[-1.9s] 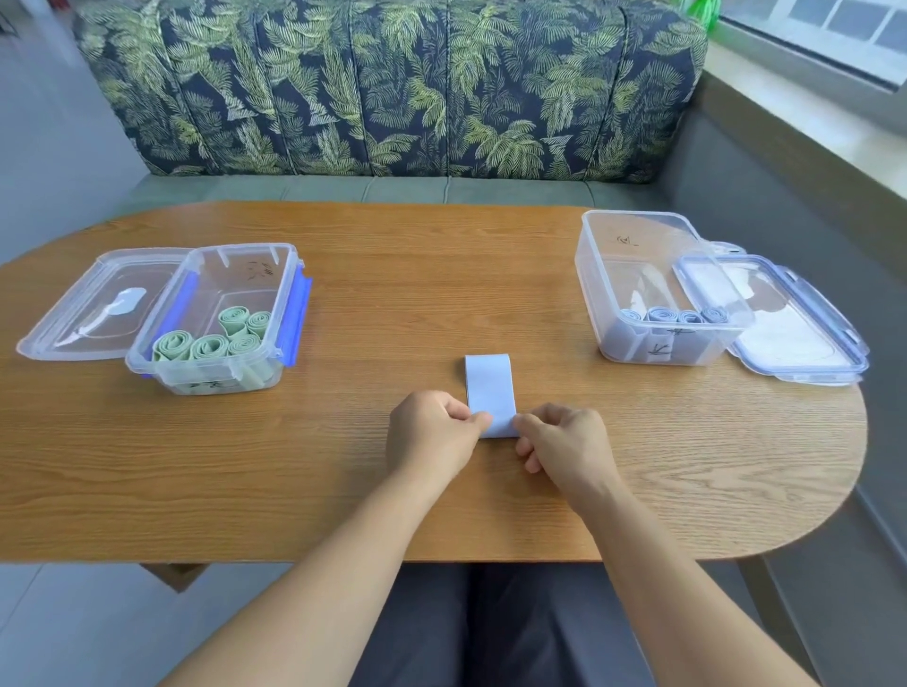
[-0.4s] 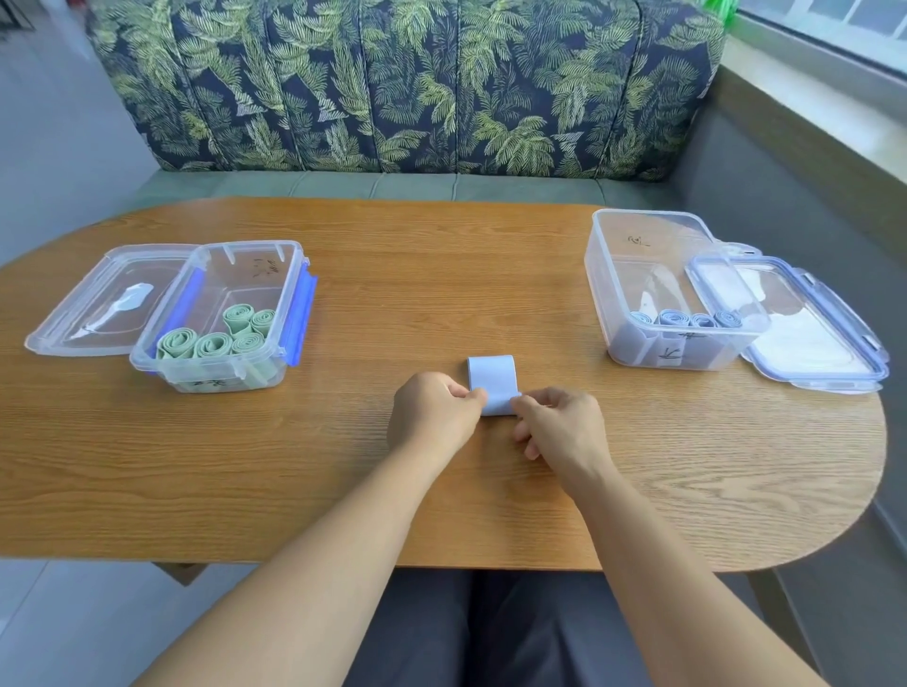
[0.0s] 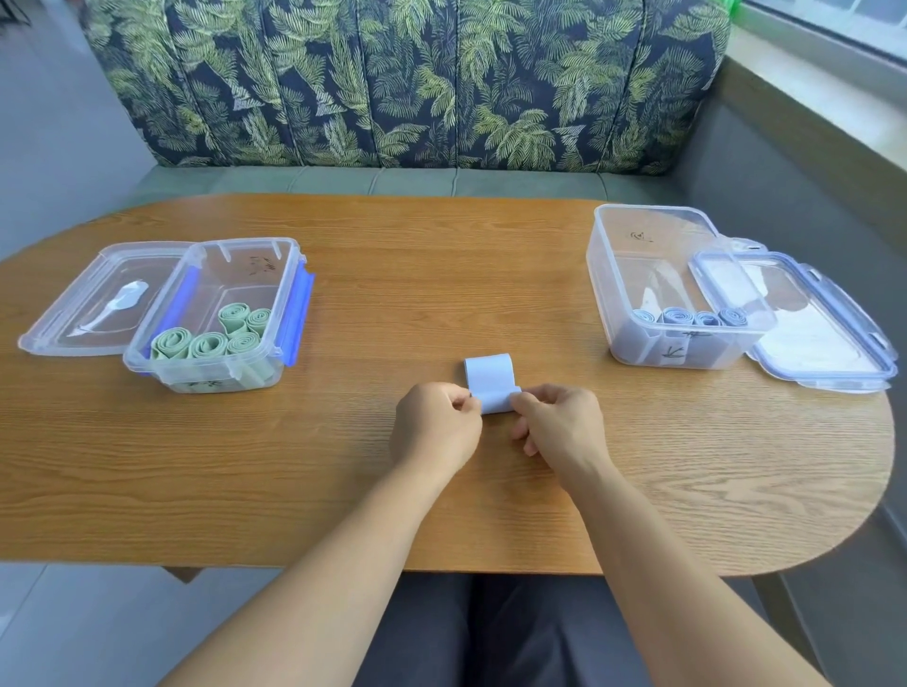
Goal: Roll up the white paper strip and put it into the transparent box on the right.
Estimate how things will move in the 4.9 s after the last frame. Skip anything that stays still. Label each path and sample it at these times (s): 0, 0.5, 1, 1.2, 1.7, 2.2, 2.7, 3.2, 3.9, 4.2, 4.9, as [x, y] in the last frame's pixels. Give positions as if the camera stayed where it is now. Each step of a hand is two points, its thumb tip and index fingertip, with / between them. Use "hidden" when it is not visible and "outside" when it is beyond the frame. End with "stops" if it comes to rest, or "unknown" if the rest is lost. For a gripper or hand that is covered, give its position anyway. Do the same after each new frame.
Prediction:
white paper strip: [490, 384] [489, 377] [490, 372] [489, 369] [488, 362] [489, 361] [520, 317] [598, 291] [650, 333] [701, 318] [711, 276]
left hand: [467, 399]/[473, 419] [476, 375]/[471, 384] [481, 369]/[467, 383] [481, 360]/[464, 365] [508, 381]/[491, 352] [512, 368]/[495, 358] [554, 322]/[546, 321] [635, 289]/[635, 276] [680, 338]/[682, 310] [743, 345]/[755, 314] [670, 270]/[660, 257]
right hand: [517, 401]/[510, 403] [511, 370]/[518, 396] [516, 374]/[517, 382] [515, 366]/[516, 376] [508, 355]/[511, 371] [505, 343]/[510, 362] [546, 307]/[544, 305] [627, 282]/[629, 256] [674, 344]/[669, 328] [717, 333]/[713, 311] [720, 275]/[716, 262]

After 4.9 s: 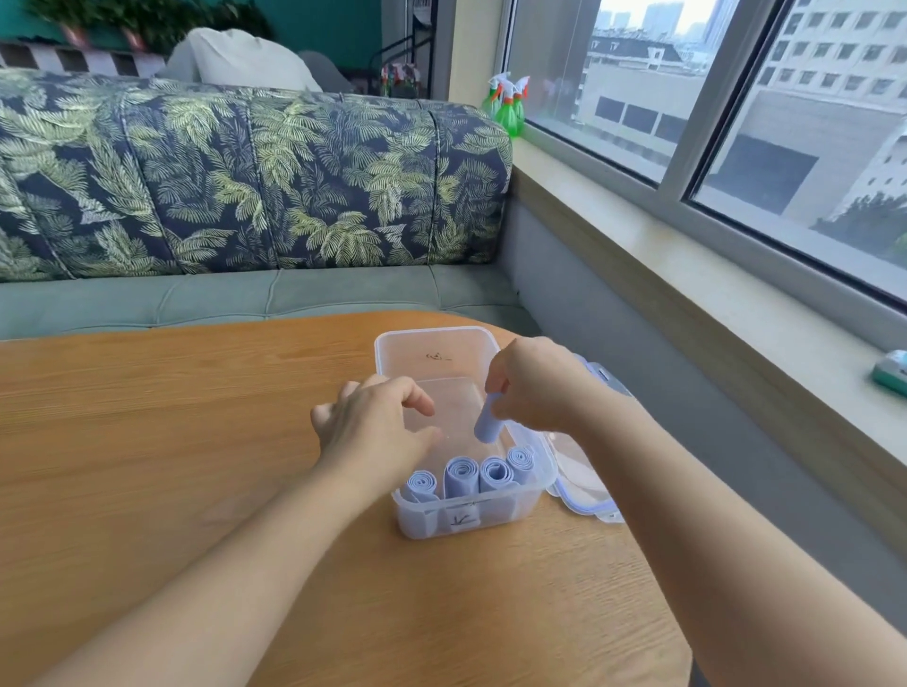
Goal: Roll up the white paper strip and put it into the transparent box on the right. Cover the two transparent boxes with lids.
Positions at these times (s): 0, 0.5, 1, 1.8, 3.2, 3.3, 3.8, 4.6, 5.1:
white paper strip: [489, 418] [425, 446] [430, 459] [437, 468] [428, 467] [427, 468] [430, 462] stops
left hand: [443, 420]/[429, 406] [399, 418]/[367, 397] [400, 422]/[376, 407] [400, 421]/[377, 408] [406, 456]/[377, 410] [405, 457]/[377, 410] [413, 447]/[376, 414] [386, 404]/[332, 376] [349, 494]/[305, 456]
right hand: [496, 417]/[492, 399] [425, 435]/[424, 414] [422, 452]/[418, 427] [411, 465]/[446, 435] [422, 456]/[429, 461] [421, 456]/[430, 462] [427, 449]/[431, 457] [463, 378]/[454, 395] [525, 510]/[511, 518]

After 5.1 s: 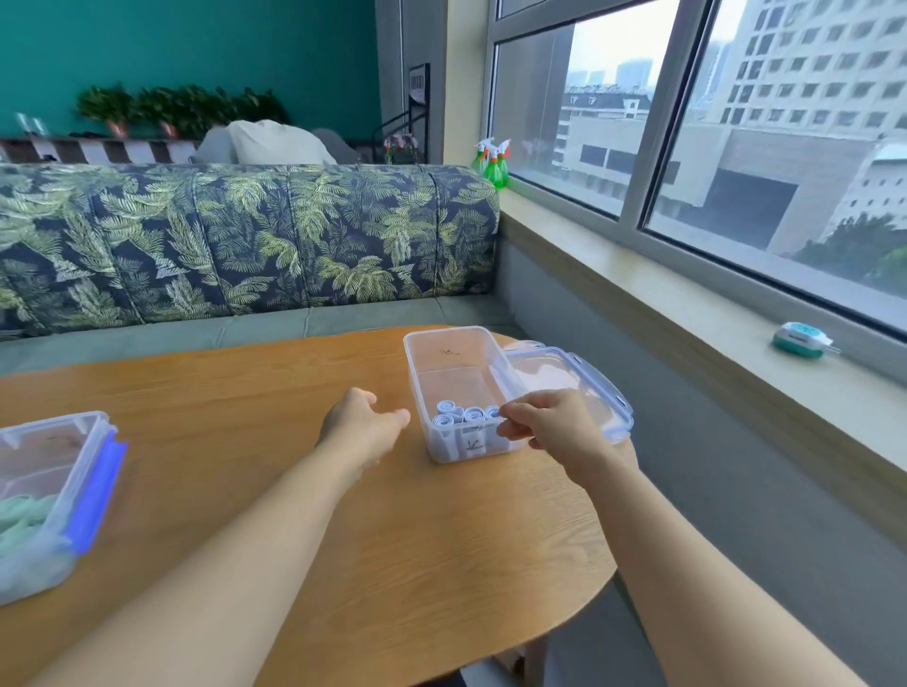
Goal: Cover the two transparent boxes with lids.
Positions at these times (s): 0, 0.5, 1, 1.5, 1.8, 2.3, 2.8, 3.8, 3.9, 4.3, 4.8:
clear lid with blue rim: [560, 392] [560, 392] [560, 392] [561, 398] [570, 390] [576, 269] [524, 255] [463, 352] [461, 357] [461, 374] [464, 376]
left hand: [402, 411]/[370, 397] [485, 445]/[484, 430] [546, 376]/[542, 352] [544, 359]/[544, 338] [545, 359]/[546, 339] [569, 273]/[562, 295] [510, 246]/[523, 249] [419, 360]/[409, 363] [416, 369]/[408, 371] [416, 383]/[413, 383] [420, 382]/[414, 385]
right hand: [510, 410]/[502, 418] [528, 450]/[518, 457] [585, 389]/[575, 388] [614, 411]/[622, 407] [630, 393]/[637, 389] [612, 291]/[606, 260] [508, 281]/[500, 264] [522, 353]/[524, 357] [517, 361]/[522, 364] [513, 369]/[514, 375] [510, 371]/[515, 379]

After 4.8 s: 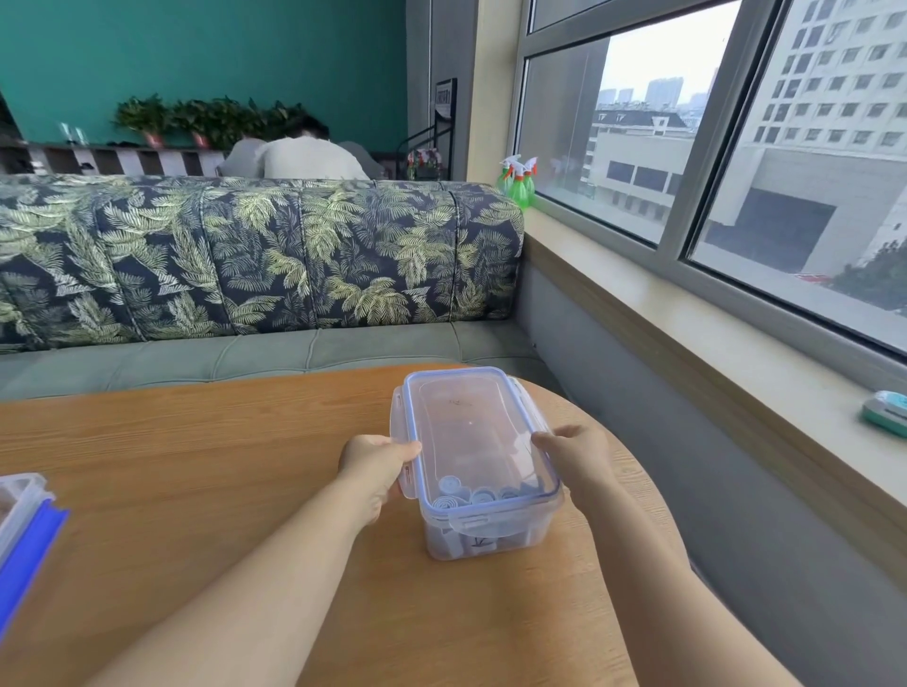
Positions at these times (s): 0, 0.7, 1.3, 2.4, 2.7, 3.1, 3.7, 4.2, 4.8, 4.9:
left hand: [420, 449]/[413, 453] [417, 452]/[411, 453] [456, 444]/[444, 391] [494, 476]/[484, 427] [494, 476]/[484, 427] [471, 468]/[472, 426] [472, 472]/[470, 427] [470, 471]/[470, 429] [425, 432]/[422, 420] [424, 438]/[430, 423]
right hand: [531, 440]/[537, 448] [530, 444]/[538, 456] [534, 450]/[543, 456] [517, 410]/[529, 416] [520, 412]/[526, 415] [479, 376]/[480, 388] [447, 373]/[440, 383] [449, 372]/[447, 387] [454, 405]/[465, 376] [456, 406]/[465, 378]

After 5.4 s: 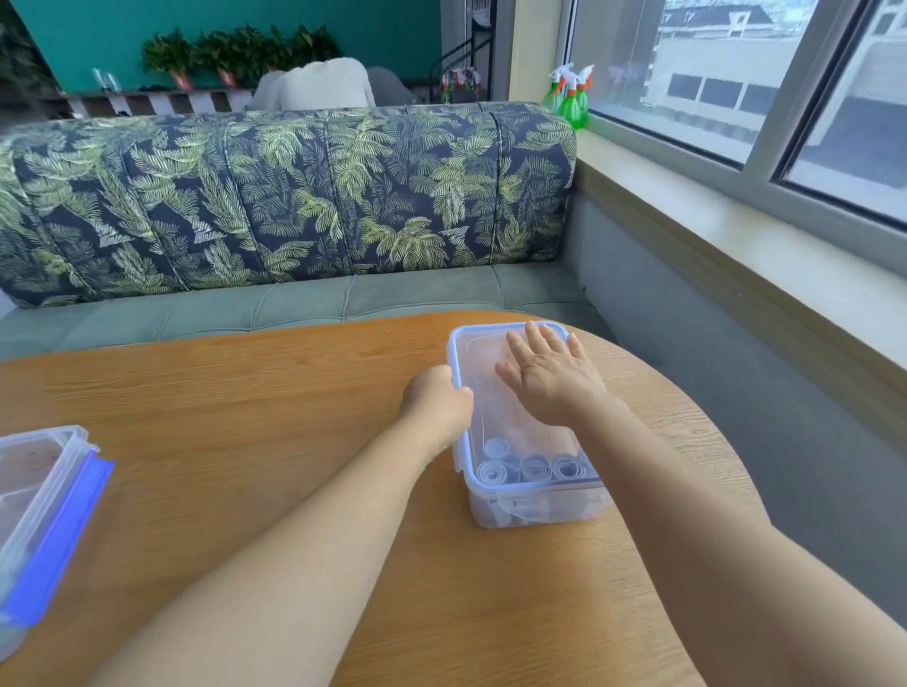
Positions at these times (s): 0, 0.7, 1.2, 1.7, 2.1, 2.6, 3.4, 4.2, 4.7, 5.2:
clear lid with blue rim: [522, 404] [522, 395] [523, 395] [520, 394] [525, 387] [526, 385] [525, 381] [539, 368] stops
left hand: [464, 393]/[470, 398] [455, 426]/[452, 431] [464, 431]/[468, 442] [435, 437]/[445, 459] [478, 442]/[463, 467] [476, 442]/[457, 457] [545, 482]/[540, 426] [471, 384]/[479, 396] [140, 416]/[159, 446] outside
right hand: [503, 359]/[513, 328] [503, 358]/[514, 329] [502, 358]/[513, 329] [503, 356]/[513, 329] [589, 406]/[614, 430] [590, 414]/[616, 446] [590, 485]/[599, 443] [530, 387]/[540, 369] [170, 407]/[215, 398] outside

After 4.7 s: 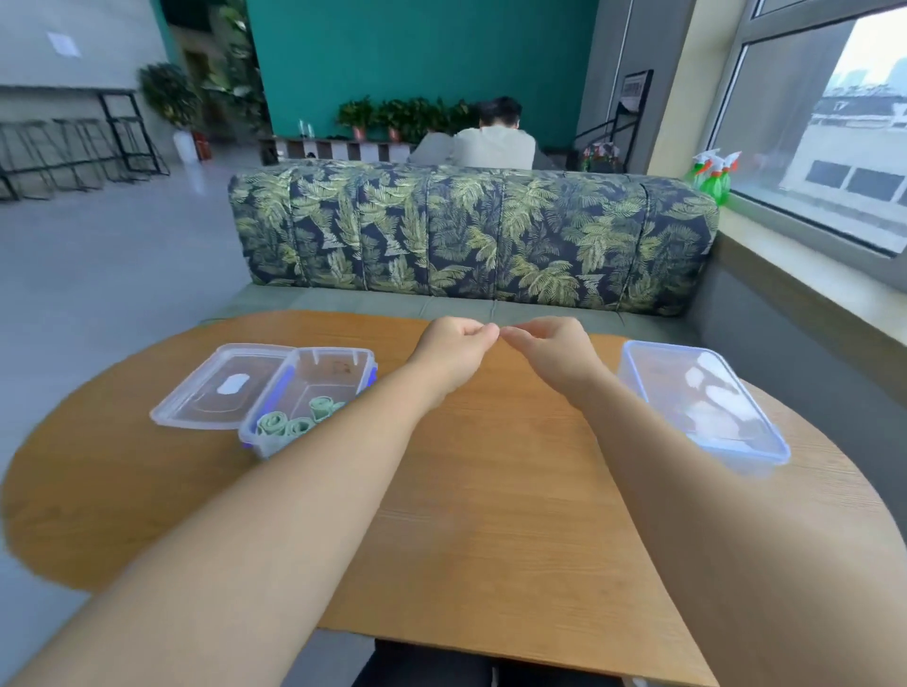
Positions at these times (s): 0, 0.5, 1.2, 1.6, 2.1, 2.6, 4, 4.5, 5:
clear lid with label: [227, 385] [227, 385] [244, 390] [230, 345] [351, 285] [335, 378] [340, 399] stops
left hand: [497, 326]/[503, 344] [284, 339]/[289, 335] [240, 416]/[158, 395] [177, 361]/[153, 337] [261, 311]/[279, 310] [253, 380]/[262, 382] [283, 385]/[295, 367] [334, 396]/[348, 371] [338, 395]/[349, 372]
right hand: [503, 327]/[508, 333] [355, 343]/[370, 344] [350, 348]/[364, 344] [328, 335]/[339, 329] [298, 290]/[292, 298] [348, 367]/[339, 370] [357, 392]/[361, 405] [343, 396]/[352, 412] [357, 390]/[360, 397]

